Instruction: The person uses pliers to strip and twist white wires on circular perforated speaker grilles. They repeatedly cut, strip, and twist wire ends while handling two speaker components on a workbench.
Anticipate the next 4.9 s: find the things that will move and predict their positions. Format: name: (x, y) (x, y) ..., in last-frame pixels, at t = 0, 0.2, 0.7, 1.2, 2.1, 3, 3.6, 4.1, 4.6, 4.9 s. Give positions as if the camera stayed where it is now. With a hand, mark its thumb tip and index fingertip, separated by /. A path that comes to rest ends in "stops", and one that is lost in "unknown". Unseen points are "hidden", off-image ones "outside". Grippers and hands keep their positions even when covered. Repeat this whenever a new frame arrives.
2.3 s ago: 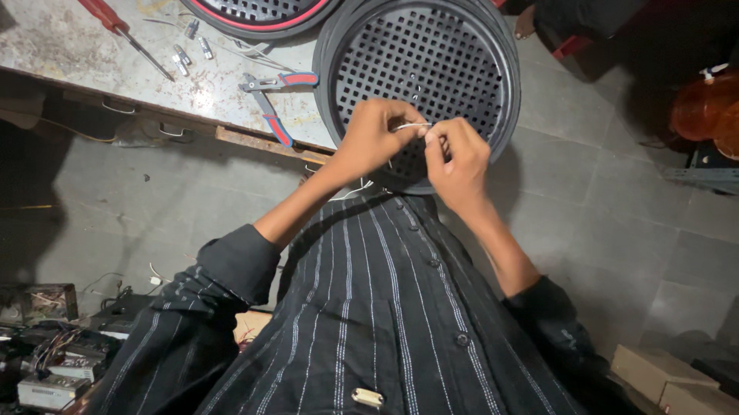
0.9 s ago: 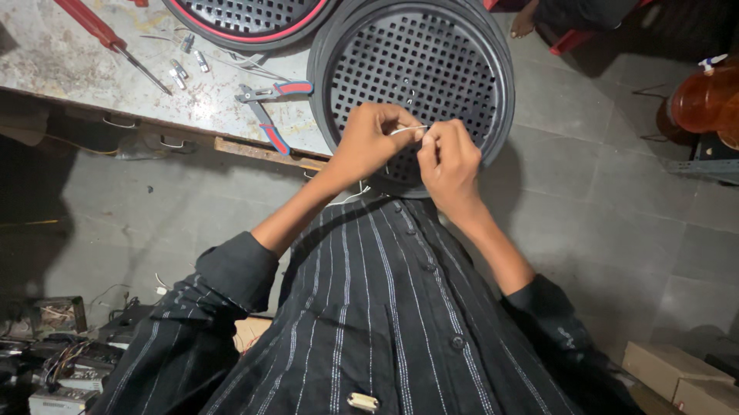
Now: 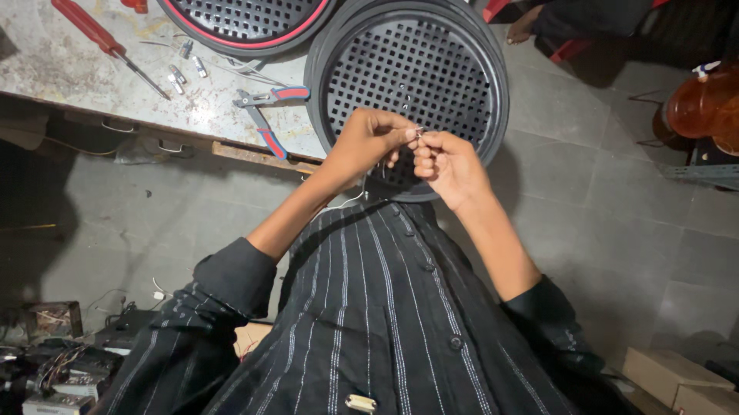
bunch of white wires: (383, 168) (382, 167) (380, 165) (386, 156) (379, 161) (374, 168) (371, 169) (369, 173) (355, 185) (353, 188)
left hand: (412, 134)/(418, 138) (408, 131)/(416, 135) (407, 126)/(408, 130) (397, 104)/(392, 101) (394, 126)/(399, 119) (387, 125)/(391, 127) (391, 143)/(395, 144) (397, 150)/(400, 153) stops
right hand: (427, 135)/(419, 143) (428, 137)/(427, 138) (425, 128)/(425, 125) (415, 135)/(412, 135) (405, 133)/(408, 127) (403, 137)/(404, 131) (402, 143)/(406, 137) (410, 147)/(409, 139) (413, 145)/(415, 132) (413, 145)/(418, 139)

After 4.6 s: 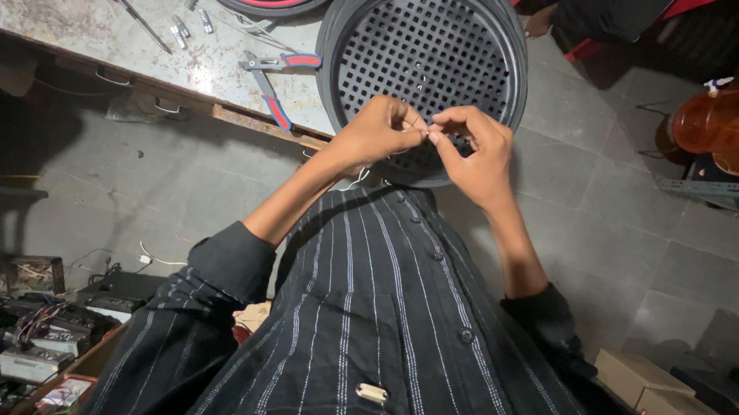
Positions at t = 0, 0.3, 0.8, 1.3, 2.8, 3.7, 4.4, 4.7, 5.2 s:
bunch of white wires: (369, 168) (367, 172) (386, 158) (385, 150) (394, 154) (403, 156) (373, 168) (360, 173) (379, 147)
left hand: (421, 139)/(423, 138) (419, 140)/(421, 139) (423, 137)/(422, 140) (413, 119)/(415, 120) (414, 130)/(418, 139) (415, 133)/(417, 120) (410, 127)/(410, 113) (402, 119)/(404, 107) (412, 119)/(410, 108)
right hand: (435, 132)/(440, 118) (436, 132)/(443, 126) (436, 130)/(441, 126) (422, 145)/(421, 136) (435, 134)/(435, 123) (423, 130)/(427, 126) (426, 120)/(430, 118) (420, 118)/(418, 121) (426, 118)/(430, 113)

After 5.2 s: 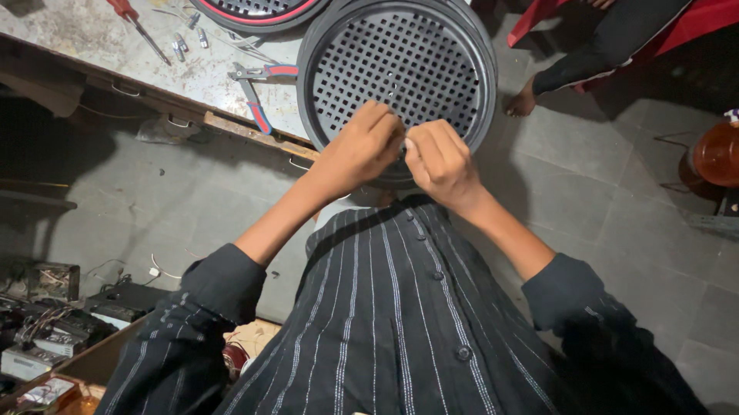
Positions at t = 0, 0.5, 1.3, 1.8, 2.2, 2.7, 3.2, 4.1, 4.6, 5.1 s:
bunch of white wires: (367, 170) (387, 142) (349, 186) (350, 188) (349, 191) (350, 189) (375, 150) (360, 182) (360, 149) (342, 159)
left hand: (398, 144)/(396, 134) (398, 143)/(395, 132) (395, 138)/(391, 127) (391, 137)/(389, 126) (393, 141)/(391, 129) (388, 138)/(386, 128) (382, 131)/(381, 116) (388, 115)/(379, 116) (377, 97)/(394, 113) (395, 100)/(387, 106)
right hand: (412, 143)/(415, 138) (412, 141)/(415, 130) (410, 136)/(410, 128) (412, 141)/(413, 130) (408, 138)/(411, 133) (410, 137)/(412, 128) (411, 122)/(409, 129) (407, 113)/(405, 126) (399, 88)/(402, 89) (396, 89)/(396, 92)

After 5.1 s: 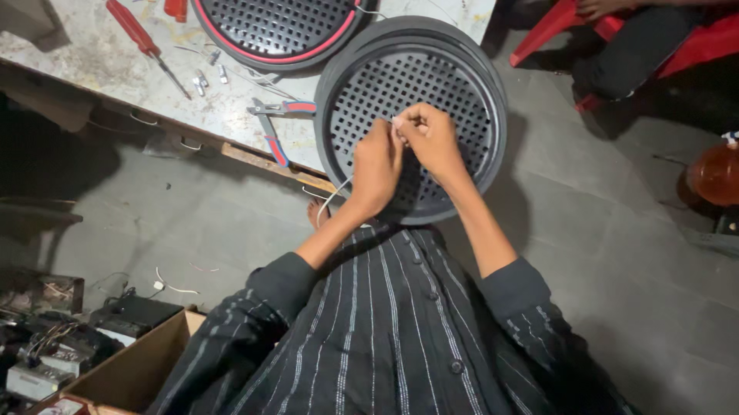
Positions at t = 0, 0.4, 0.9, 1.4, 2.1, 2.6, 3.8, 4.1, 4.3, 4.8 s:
red-rimmed speaker grille: (277, 18) (277, 18) (277, 18) (277, 18) outside outside outside outside outside outside
bunch of white wires: (346, 184) (326, 173) (309, 148) (318, 138) (331, 125) stops
small silver connector: (223, 74) (223, 74) (300, 86) (416, 106) (377, 87) stops
left hand: (398, 131)/(390, 136) (394, 143)/(392, 136) (216, 73)/(202, 72) (422, 122)/(410, 119) (235, 29)/(230, 29) (250, 19)/(227, 16) outside outside outside outside
right hand: (398, 120)/(398, 123) (400, 114)/(403, 117) (401, 111)/(406, 109) (501, 129)/(495, 132) (425, 38)/(426, 32) outside (403, 6)/(403, 5) outside outside outside

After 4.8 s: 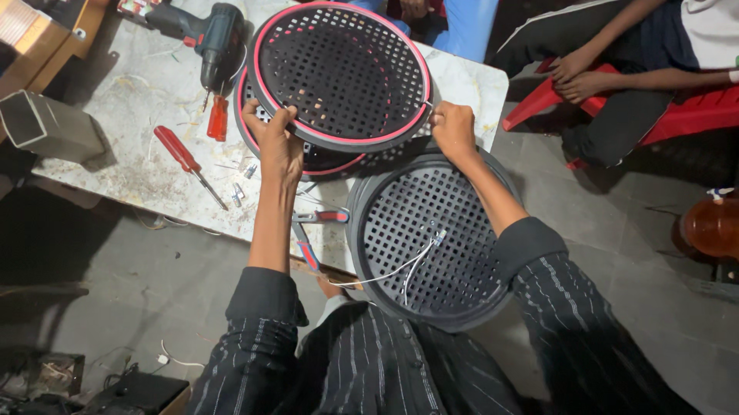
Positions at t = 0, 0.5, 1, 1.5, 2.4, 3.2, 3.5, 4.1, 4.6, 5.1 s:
red-rimmed speaker grille: (343, 74) (340, 79) (338, 83) (339, 83) (336, 84) (336, 90) (338, 80) (345, 80) stops
right hand: (437, 117)/(434, 116) (434, 117)/(437, 119) (435, 117)/(437, 120) (439, 134)/(429, 131) (435, 133)/(440, 134) (435, 147)/(433, 144) (437, 145)/(430, 140) (426, 154)/(420, 151) stops

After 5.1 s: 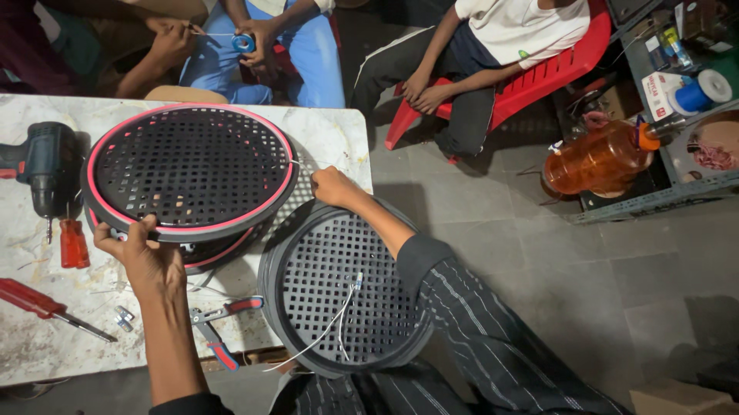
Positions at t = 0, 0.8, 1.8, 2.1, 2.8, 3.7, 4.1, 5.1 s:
stack of black perforated speaker grilles: (349, 288) (349, 288) (349, 288) (337, 294) (338, 328) (359, 362) (367, 356) (364, 367)
red-rimmed speaker grille: (192, 168) (191, 169) (159, 200) (162, 207) (120, 265) stops
bunch of white wires: (329, 327) (329, 327) (329, 327) (329, 327) (315, 363) (326, 387) (332, 376) (325, 388)
small silver connector: (358, 281) (358, 281) (358, 281) (358, 281) (353, 314) (375, 349) (382, 341) (375, 351)
left hand: (152, 224)/(107, 221) (151, 224)/(105, 221) (156, 256)/(115, 256) (147, 261)/(122, 262) (289, 260)/(259, 273) (329, 275)/(300, 278) (296, 265)/(286, 269) (283, 228)/(285, 223)
right hand: (316, 188)/(316, 187) (316, 190)/(315, 189) (387, 196)/(392, 200) (391, 212)/(386, 229) (409, 256)/(405, 247) (440, 309)/(435, 303) (442, 315)/(437, 308) (435, 322)/(432, 312)

